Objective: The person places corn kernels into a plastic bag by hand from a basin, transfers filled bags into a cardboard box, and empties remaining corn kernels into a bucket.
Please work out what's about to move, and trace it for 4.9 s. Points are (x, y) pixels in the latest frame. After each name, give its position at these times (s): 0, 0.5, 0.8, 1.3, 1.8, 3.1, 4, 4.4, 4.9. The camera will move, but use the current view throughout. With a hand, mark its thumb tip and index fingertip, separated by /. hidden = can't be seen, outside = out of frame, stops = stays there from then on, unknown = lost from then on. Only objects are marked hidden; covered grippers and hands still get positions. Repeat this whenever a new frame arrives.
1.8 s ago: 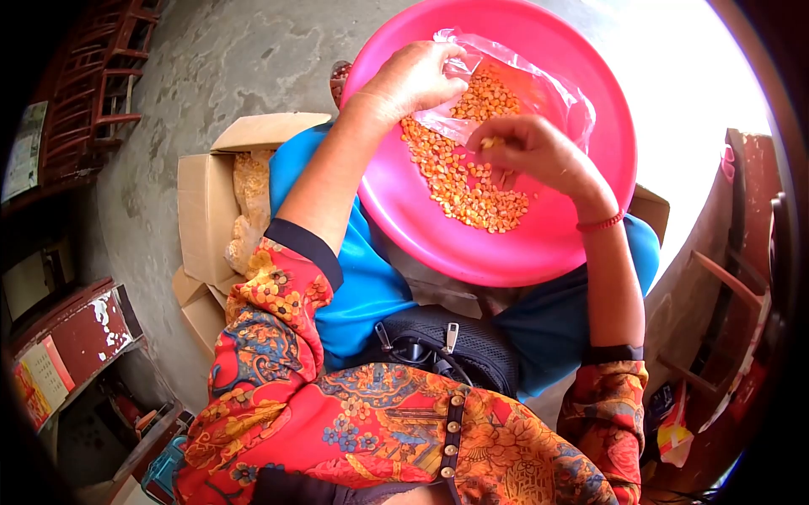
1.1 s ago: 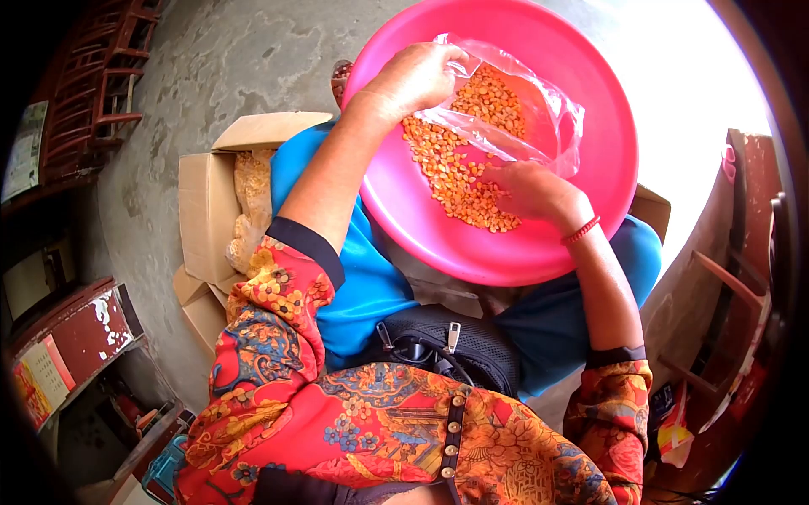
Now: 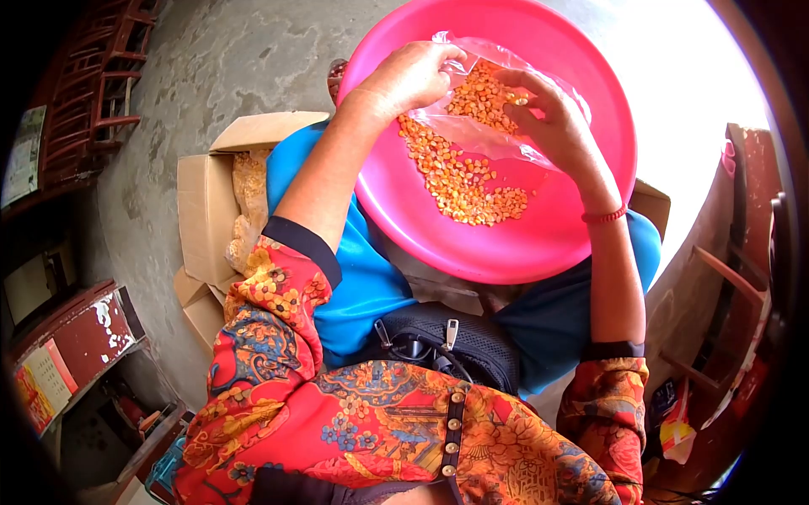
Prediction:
clear plastic bag of corn: (496, 101) (502, 79) (502, 93) (498, 97) (493, 102) (497, 96) (494, 86) (488, 79) (490, 95)
left hand: (441, 74)/(463, 58) (438, 59)/(457, 40) (438, 47)/(456, 27) (432, 47)/(436, 28) (420, 37)/(428, 28) (448, 44)/(459, 29) (459, 64)/(468, 46) (467, 54)/(474, 36) (466, 56)/(477, 42)
right hand: (508, 103)/(501, 81) (502, 119)/(509, 113) (456, 182)/(453, 168) (436, 203)/(420, 184) (389, 157)/(378, 118) (438, 183)/(427, 167) (468, 134)/(459, 143) (480, 119)/(468, 107) (439, 187)/(431, 178)

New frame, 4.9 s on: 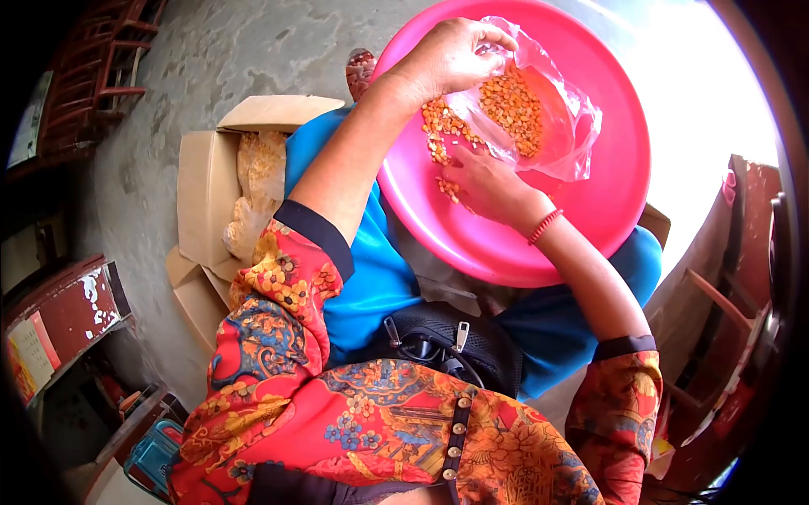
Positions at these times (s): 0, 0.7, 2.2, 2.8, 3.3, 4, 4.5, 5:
clear plastic bag of corn: (523, 104) (528, 90) (554, 79) (550, 80) (556, 79) (549, 94) (548, 93) (540, 81)
left hand: (506, 62)/(517, 51) (507, 73)/(509, 53) (495, 39)/(510, 7) (491, 58)/(507, 27) (488, 66)/(506, 45) stops
right hand: (458, 187)/(451, 178) (505, 149)/(496, 147) (485, 141)/(474, 129) (460, 187)/(455, 180) (507, 117)/(496, 117) (473, 194)/(459, 163) (476, 213)/(464, 207) (534, 92)/(526, 78)

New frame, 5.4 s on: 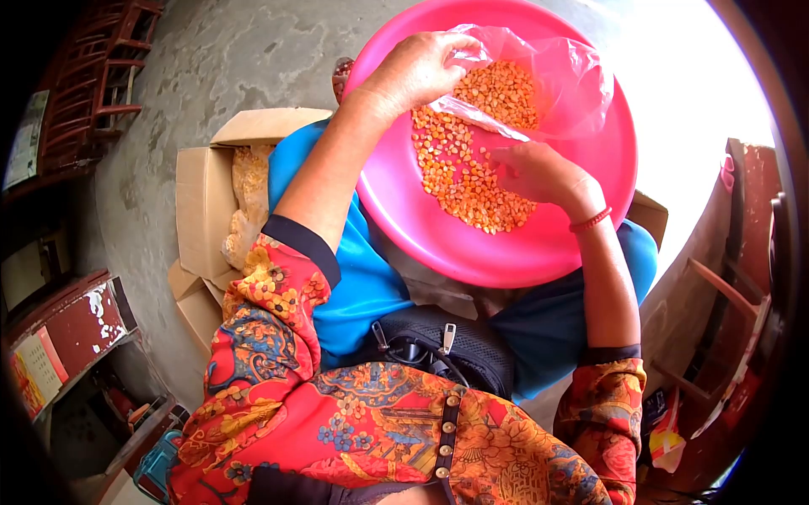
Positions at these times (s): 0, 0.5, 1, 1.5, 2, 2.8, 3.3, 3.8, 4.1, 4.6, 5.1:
clear plastic bag of corn: (525, 88) (526, 91) (517, 76) (526, 91) (526, 90) (516, 79) (525, 91) (523, 84) (513, 89) (510, 86) (495, 84)
left hand: (459, 70)/(476, 48) (461, 72)/(476, 48) (460, 73)/(477, 49) (463, 72)/(479, 49) (460, 73)/(477, 49) (461, 71)/(477, 50) (462, 71)/(477, 49) (462, 72)/(476, 50) (461, 70)/(476, 49) outside outside
right hand: (501, 179)/(491, 168) (467, 225)/(463, 220) (507, 90)/(498, 82) (455, 197)/(432, 166) (467, 222)/(464, 225) (513, 112)/(502, 100) (465, 227)/(454, 212) (490, 166)/(483, 164) (548, 88)/(546, 71) (591, 68)/(590, 58) (544, 114)/(541, 111)

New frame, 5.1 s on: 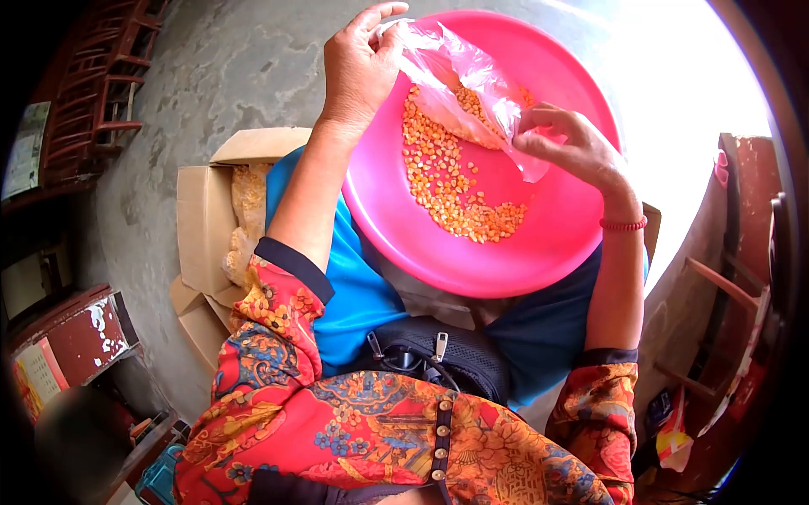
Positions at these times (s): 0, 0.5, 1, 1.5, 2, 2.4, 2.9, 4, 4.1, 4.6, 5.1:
pink plastic basin: (480, 154) (480, 154) (480, 154) (497, 143) (493, 145) (492, 149) (488, 146) (533, 92) (523, 96) (591, 77) (673, 179)
clear plastic bag of corn: (474, 101) (478, 107) (445, 118) (332, 86) (201, 207) hidden hidden hidden hidden hidden hidden
loose corn kernels: (450, 194) (450, 194) (450, 194) (461, 190) (446, 164) (448, 162) (453, 152) (472, 144) (453, 172) hidden hidden
left hand: (396, 22)/(402, 6) (486, 84)/(510, 60) (517, 179)/(530, 87) (306, 32)/(359, 25) (190, 193)/(192, 188) (274, 234)/(271, 226) (251, 154)/(246, 136) (434, 108)/(431, 73) (430, 111)/(434, 85) (404, 107)/(411, 93) (444, 183)/(463, 151)
right hand: (521, 127)/(521, 123) (511, 120)/(519, 47) (547, 147)/(518, 76) (621, 85)/(610, 69) (590, 94)/(582, 84) (595, 102)/(593, 89) (597, 177)/(596, 169) (697, 207)/(705, 114) (685, 227)/(695, 133) unknown

